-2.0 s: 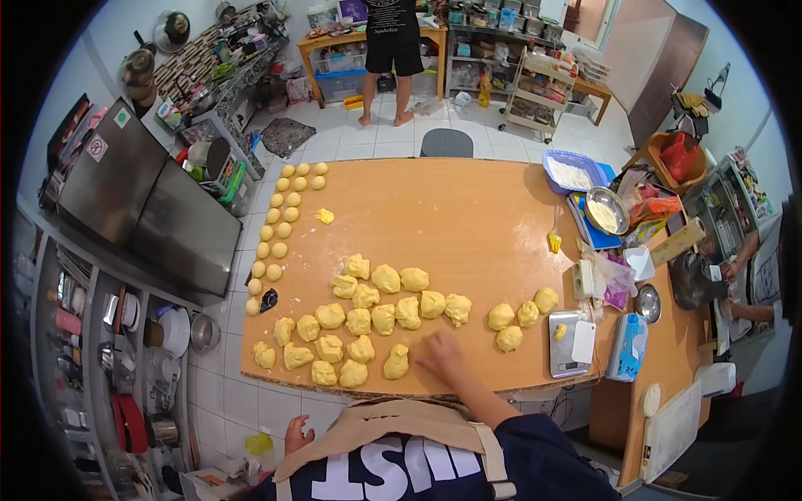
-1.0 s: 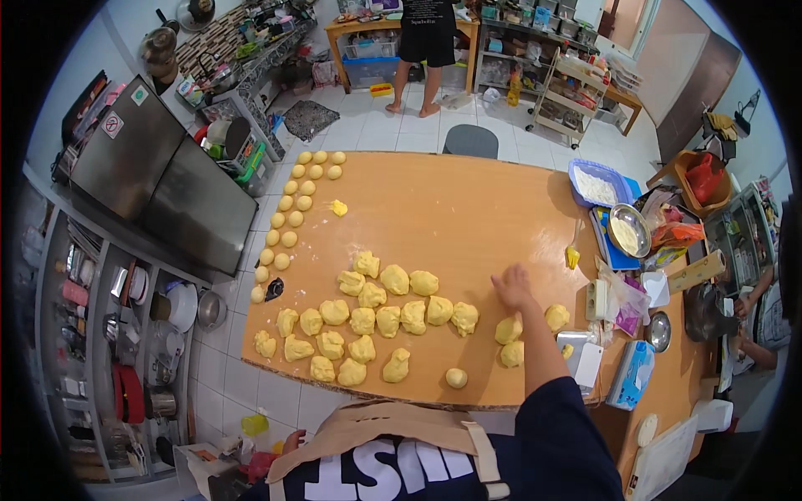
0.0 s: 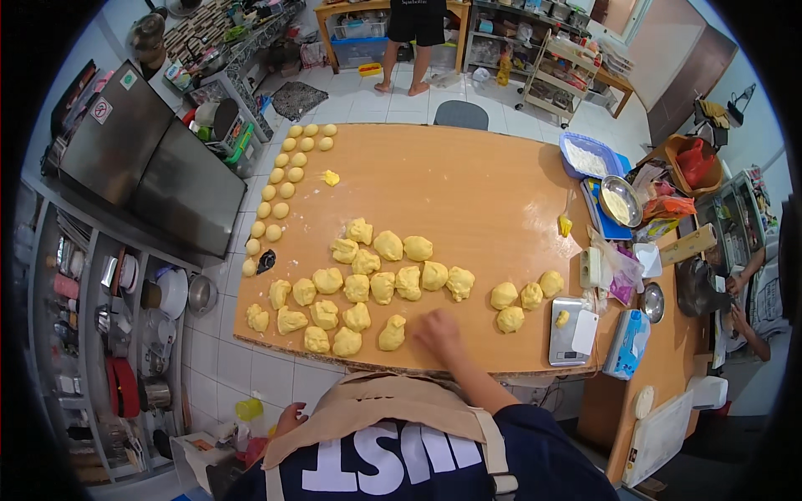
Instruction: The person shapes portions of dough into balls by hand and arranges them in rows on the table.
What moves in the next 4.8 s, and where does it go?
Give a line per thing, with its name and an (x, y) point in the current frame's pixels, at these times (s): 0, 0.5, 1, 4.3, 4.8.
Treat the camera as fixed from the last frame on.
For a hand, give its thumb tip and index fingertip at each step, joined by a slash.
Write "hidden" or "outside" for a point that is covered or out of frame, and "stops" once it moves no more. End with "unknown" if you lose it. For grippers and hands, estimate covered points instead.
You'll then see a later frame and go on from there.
left hand: (306, 416)/(302, 403) (310, 416)/(305, 401) (291, 400)/(290, 385) unknown
right hand: (423, 336)/(430, 330) (423, 347)/(428, 338) (437, 351)/(440, 346) (442, 326)/(456, 320) (431, 333)/(448, 324)

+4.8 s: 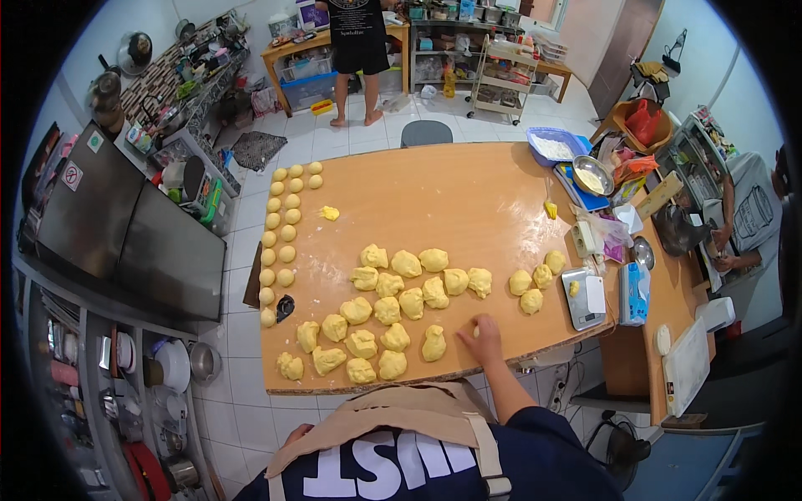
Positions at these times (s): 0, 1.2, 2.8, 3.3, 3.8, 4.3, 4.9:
smooth yellow dough ball: (477, 331) (474, 349) (350, 351) (335, 371) (350, 367) (267, 340) (270, 339)
right hand: (462, 335)/(476, 323) (468, 356)/(484, 335) (392, 355)/(382, 345) (386, 361)/(377, 356) (394, 363)/(386, 349) (489, 326)/(491, 305) (501, 323)/(506, 300)

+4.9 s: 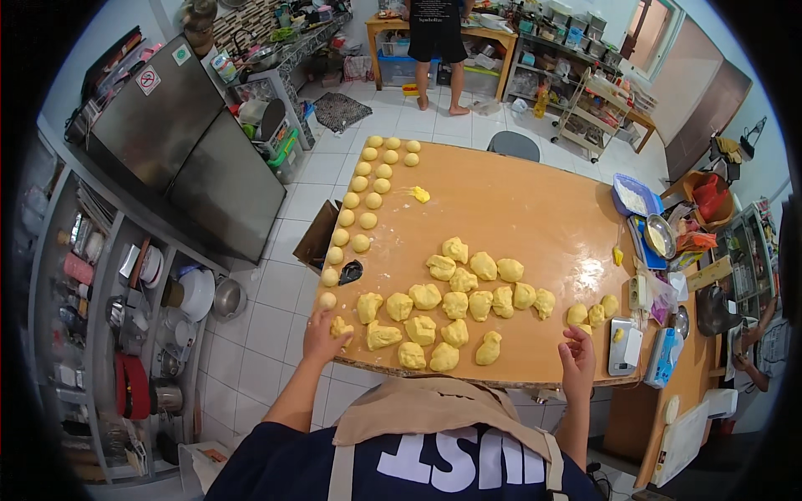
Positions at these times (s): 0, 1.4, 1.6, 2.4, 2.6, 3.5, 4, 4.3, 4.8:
yellow dough portion: (340, 328) (549, 344) (547, 347) (541, 356) (540, 359) (530, 355) (532, 355) hidden hidden
left hand: (346, 332)/(330, 312) (357, 320)/(374, 305) (367, 336)/(375, 315) (388, 354)/(385, 322) (397, 353)/(396, 321) (391, 368)/(390, 337) (385, 367)/(386, 341) (396, 375)/(397, 345) (400, 379)/(401, 348)
right hand: (560, 346)/(570, 326) (530, 342)/(549, 322) (515, 349)/(531, 331) (531, 337)/(544, 331) (517, 370)/(526, 359) (509, 367)/(516, 357) (514, 365)/(519, 358) (508, 345)/(517, 336) (503, 344)/(511, 338)

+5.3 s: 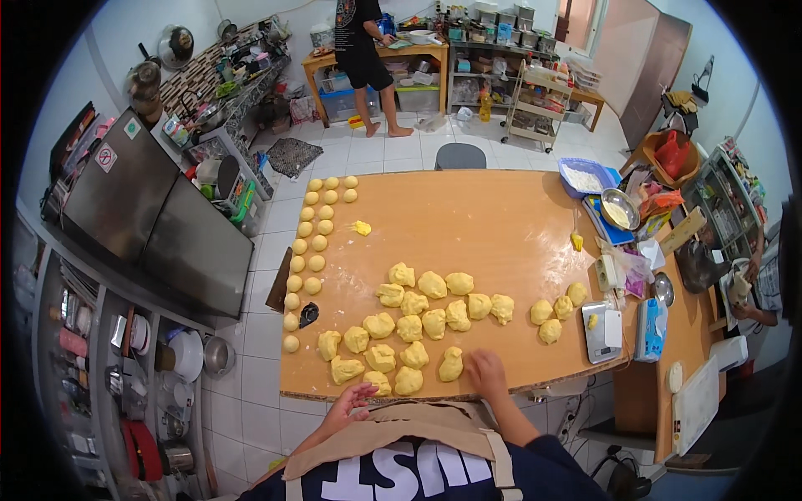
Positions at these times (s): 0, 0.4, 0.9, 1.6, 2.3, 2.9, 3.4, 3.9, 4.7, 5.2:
yellow dough portion: hidden hidden hidden (495, 344) (489, 364) (494, 347) (488, 351) (483, 357) (489, 360) (474, 357)
left hand: (369, 411)/(367, 382) (371, 411)/(371, 382) (373, 413)/(373, 383) (363, 411)/(361, 382) (365, 413)/(363, 383) (364, 414)/(360, 385) (369, 417)/(366, 387) (368, 418)/(367, 388) (381, 417)/(383, 388) (403, 360)/(418, 356)
right hand: (472, 368)/(478, 356) (477, 350)/(486, 342) (467, 357)/(472, 352) (486, 343)/(491, 335) (480, 359)/(488, 350) (480, 347)/(491, 338) (477, 352)/(489, 342) (472, 360)/(486, 347) (475, 364)/(491, 346) (470, 371)/(489, 345)

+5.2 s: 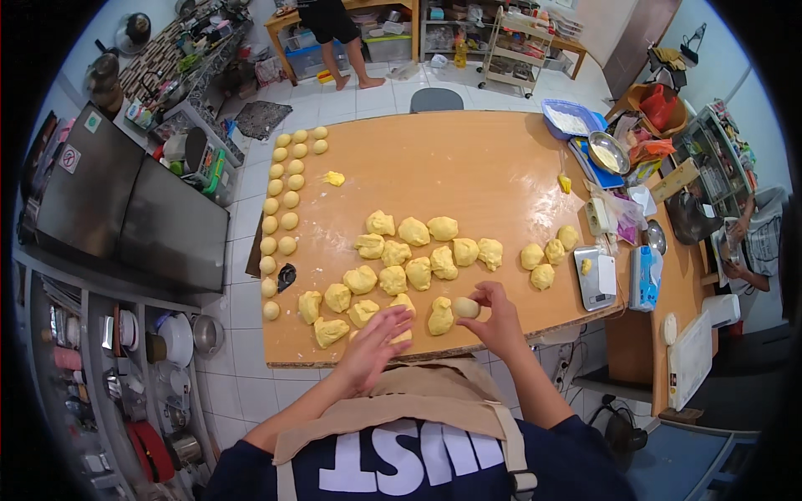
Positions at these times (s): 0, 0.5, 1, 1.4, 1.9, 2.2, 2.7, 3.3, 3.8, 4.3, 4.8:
yellow dough portion: (465, 307) (401, 321) (387, 334) (310, 334) (282, 329) (276, 329) stops
yellow dough portion: (440, 316) (440, 316) (440, 316) (440, 316) (440, 316) (443, 307) (476, 309) (480, 308) (467, 301) (459, 309) (450, 317)
left hand: (387, 316)/(404, 310) (362, 284)/(422, 293) (375, 305)/(408, 304) (316, 330)/(308, 319) (294, 335)/(270, 317) (288, 337)/(266, 324) (280, 367)/(265, 358) (276, 400)/(266, 391) (287, 400)/(277, 387) (294, 403)/(285, 389) (299, 404)/(291, 391)
right hand: (461, 323)/(480, 293) (432, 340)/(430, 323) (411, 334)/(403, 329) (439, 311)/(440, 276) (459, 302)/(462, 288) (439, 321)/(437, 311) (487, 318)/(490, 297) (472, 309)/(472, 288) (454, 305)/(459, 295) (431, 321)/(437, 301) (419, 333)/(425, 319)

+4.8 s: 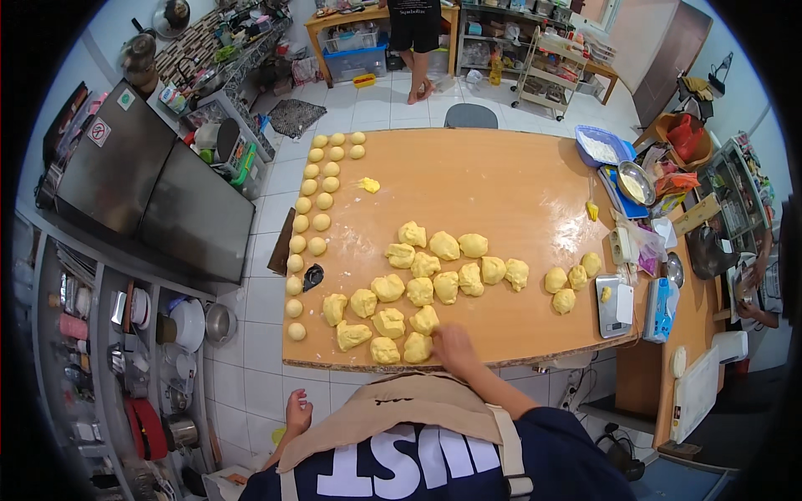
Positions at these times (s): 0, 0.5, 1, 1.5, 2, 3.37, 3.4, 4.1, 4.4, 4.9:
yellow dough portion: (471, 332) (461, 339) (468, 343) (467, 328) hidden hidden hidden (480, 311) (503, 326) (500, 319)
left hand: (308, 403)/(302, 389) (312, 404)/(305, 388) (313, 409)/(306, 394) (313, 407)/(307, 393) (310, 411)/(305, 395) (318, 410)/(314, 397) stops
right hand: (439, 346)/(446, 333) (450, 352)/(455, 345) (461, 342)/(466, 334) (455, 330)/(462, 328) (457, 321)/(461, 316) (467, 329)/(471, 322) (470, 337)/(475, 330) (476, 312)/(482, 311) (489, 323)/(496, 320) (485, 318)/(497, 308)

